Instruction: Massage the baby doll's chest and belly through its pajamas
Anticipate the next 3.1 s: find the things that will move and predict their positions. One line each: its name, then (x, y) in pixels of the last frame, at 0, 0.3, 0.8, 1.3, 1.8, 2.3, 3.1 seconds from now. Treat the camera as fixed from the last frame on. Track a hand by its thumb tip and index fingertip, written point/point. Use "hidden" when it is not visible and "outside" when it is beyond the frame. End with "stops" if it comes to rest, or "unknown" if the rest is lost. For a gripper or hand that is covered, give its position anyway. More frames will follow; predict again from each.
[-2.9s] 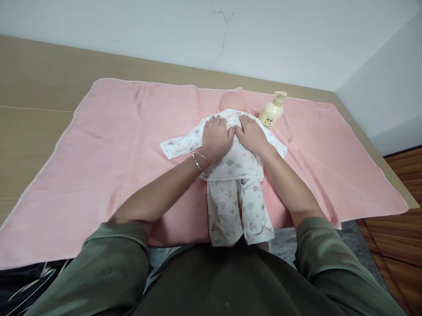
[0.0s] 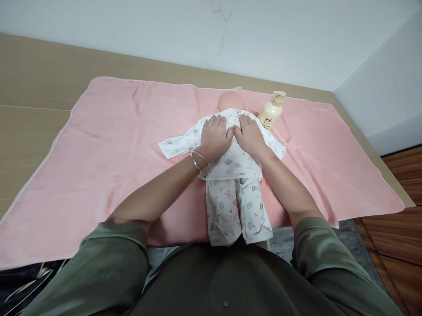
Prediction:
right hand: (235, 126)/(237, 117) (235, 127)/(237, 116) (236, 128)/(237, 114) (234, 131)/(234, 129) (236, 129)/(236, 120) (235, 127)/(237, 117) (235, 126)/(234, 116)

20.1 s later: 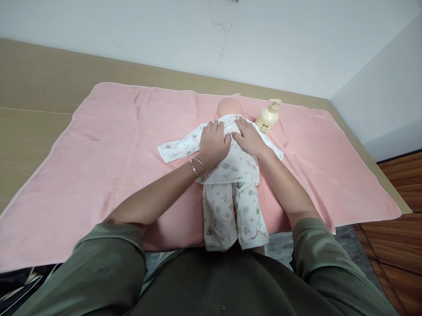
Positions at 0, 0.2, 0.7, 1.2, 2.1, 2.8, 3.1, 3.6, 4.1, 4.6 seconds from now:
left hand: (228, 134)/(224, 123) (227, 134)/(222, 123) (220, 135)/(221, 123) (221, 133)/(222, 123) (251, 83)/(266, 90) (225, 102)/(248, 108) (224, 93)/(252, 99) (244, 116)/(278, 108) (270, 154)/(293, 116) (274, 186)/(292, 125)
right hand: (232, 133)/(234, 120) (232, 133)/(235, 120) (230, 134)/(227, 122) (232, 131)/(229, 118) (268, 106)/(262, 101) (255, 105)/(263, 98) (223, 129)/(230, 105) (252, 149)/(266, 102) (256, 155)/(295, 100) unknown

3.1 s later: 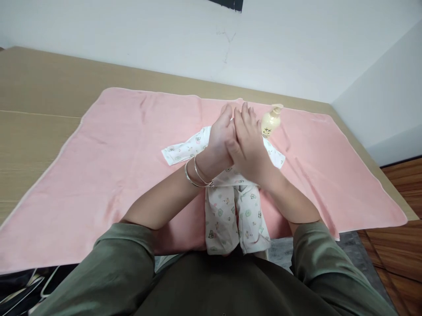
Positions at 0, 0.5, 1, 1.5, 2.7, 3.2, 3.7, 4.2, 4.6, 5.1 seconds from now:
left hand: (228, 100)/(255, 104) (248, 122)/(281, 114) (273, 160)/(296, 122) (278, 191)/(295, 131) (227, 137)/(230, 127) (231, 138)/(230, 127) (231, 138)/(229, 129) (232, 138)/(229, 129) (230, 139)/(227, 124) (230, 139)/(229, 128)
right hand: (226, 133)/(233, 110) (255, 154)/(269, 109) (259, 160)/(298, 108) unknown

